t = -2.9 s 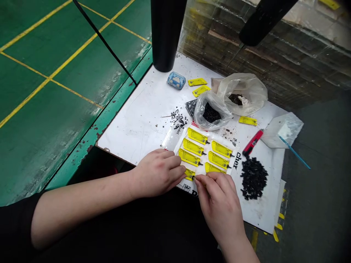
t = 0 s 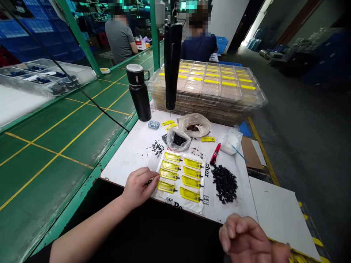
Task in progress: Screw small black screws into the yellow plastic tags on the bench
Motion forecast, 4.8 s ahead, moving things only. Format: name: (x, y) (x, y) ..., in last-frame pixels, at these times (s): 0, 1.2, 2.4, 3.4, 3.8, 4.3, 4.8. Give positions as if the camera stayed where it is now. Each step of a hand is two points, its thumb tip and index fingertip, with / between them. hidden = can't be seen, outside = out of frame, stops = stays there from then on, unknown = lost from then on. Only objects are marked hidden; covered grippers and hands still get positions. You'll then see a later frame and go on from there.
small black screw: hidden hidden hidden (188, 154) (188, 148) (189, 154) (183, 159)
left hand: (158, 177)/(160, 177) (180, 142)/(176, 145) (175, 130)/(175, 134) (181, 146)/(184, 148) (186, 150)/(189, 153) (184, 138)/(185, 141) (180, 133)/(181, 137)
right hand: (288, 241)/(235, 232) (197, 148)/(197, 151) (185, 157)/(184, 158) (189, 154)/(189, 155) (189, 150)/(188, 150) (190, 155)/(189, 154) (186, 158)/(184, 160)

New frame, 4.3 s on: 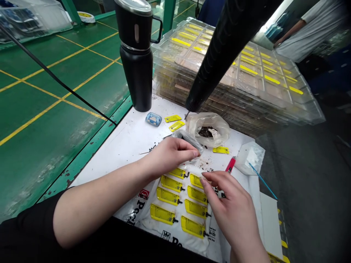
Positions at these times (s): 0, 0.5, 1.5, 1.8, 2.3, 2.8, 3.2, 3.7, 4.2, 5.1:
small black screw: (201, 176) (187, 174) hidden hidden (186, 178) (191, 182) (189, 181) (187, 180) (188, 178) (214, 187)
left hand: (200, 155)/(200, 158) (194, 145)/(194, 150) (197, 152)/(197, 156) (197, 154)/(196, 157) (198, 154)/(197, 157) (199, 158)/(198, 162) (202, 164)/(198, 169) (198, 156)/(195, 161) (199, 159)/(197, 163) (224, 189)/(207, 192)
right hand: (204, 180)/(201, 175) (193, 174)/(188, 175) (201, 175)/(200, 175) (195, 182)/(193, 182) (188, 181)/(189, 183) (194, 186)/(194, 184) (205, 190)/(203, 187) (189, 181)/(190, 185) (190, 180)/(190, 186) (217, 199)/(216, 189)

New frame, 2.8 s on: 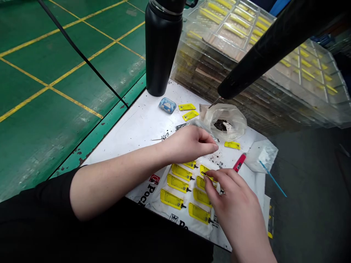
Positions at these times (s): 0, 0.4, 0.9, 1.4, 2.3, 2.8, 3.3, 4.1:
small black screw: (204, 173) (201, 172) (198, 171) (198, 169) (231, 180) (232, 179) (230, 178) (221, 178)
left hand: (219, 150)/(215, 154) (222, 157)/(215, 161) (217, 148)/(213, 153) (218, 151)/(214, 155) (246, 183)/(222, 184) (238, 177)/(226, 186) (214, 172)/(210, 173) (213, 174)/(208, 174)
right hand: (208, 178)/(207, 175) (219, 182)/(215, 179) (200, 172)/(200, 176) (201, 171)/(200, 177) (231, 192)/(234, 183) (236, 186)/(238, 180) (233, 184)/(231, 179) (225, 183)/(225, 179)

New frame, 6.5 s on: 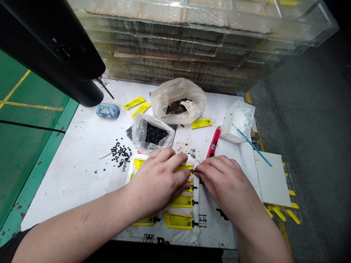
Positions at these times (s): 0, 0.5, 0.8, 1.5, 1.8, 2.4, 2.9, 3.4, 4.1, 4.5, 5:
left hand: (191, 182)/(187, 174) (191, 187)/(186, 175) (192, 193)/(182, 177) (171, 172)/(160, 171) (173, 178)/(162, 176) (174, 181)/(166, 177) (175, 182)/(167, 177) stops
right hand: (199, 173)/(196, 171) (196, 177)/(190, 175) (200, 175)/(196, 168) (174, 111)/(181, 110) (179, 111)/(186, 108) (177, 113)/(190, 108) (183, 117)/(190, 112) (181, 113)/(187, 109) (182, 114)/(188, 110) (179, 115)/(185, 111) (176, 110)/(181, 108)

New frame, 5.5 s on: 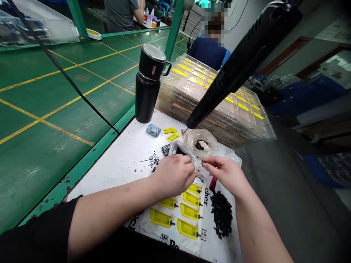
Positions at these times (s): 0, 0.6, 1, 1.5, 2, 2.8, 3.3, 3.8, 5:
pinch of small black screws: hidden hidden (198, 146) (198, 145) (197, 145) (204, 163) (197, 171) stops
left hand: (197, 174)/(189, 174) (190, 153)/(184, 161) (190, 157)/(184, 165) (190, 158)/(184, 165) (191, 160)/(184, 167) (191, 161)/(184, 168) (191, 161)/(185, 168) (191, 160)/(186, 167) (192, 161)/(189, 166)
right hand: (203, 164)/(201, 163) (210, 151)/(207, 151) (195, 146)/(199, 145) (194, 147)/(197, 145) (193, 146)/(197, 145) (204, 165)/(204, 164) (202, 174)/(199, 170) (206, 174)/(204, 174) (203, 176)/(201, 176)

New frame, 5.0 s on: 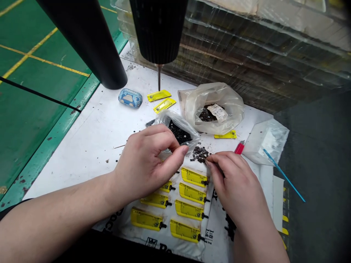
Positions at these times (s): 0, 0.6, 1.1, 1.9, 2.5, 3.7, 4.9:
small black screw: hidden (209, 160) (222, 172) (208, 175) hidden hidden hidden
left hand: (185, 147)/(178, 157) (184, 146)/(177, 157) (196, 167)/(185, 172) (204, 176)/(194, 180) (182, 143)/(175, 150) (180, 146)/(175, 152) (215, 218)/(203, 197)
right hand: (209, 162)/(207, 162) (212, 163)/(209, 162) (225, 173)/(223, 170) (214, 181)/(211, 171) (223, 166)/(223, 163) (207, 164)/(205, 162) (232, 212)/(230, 198)

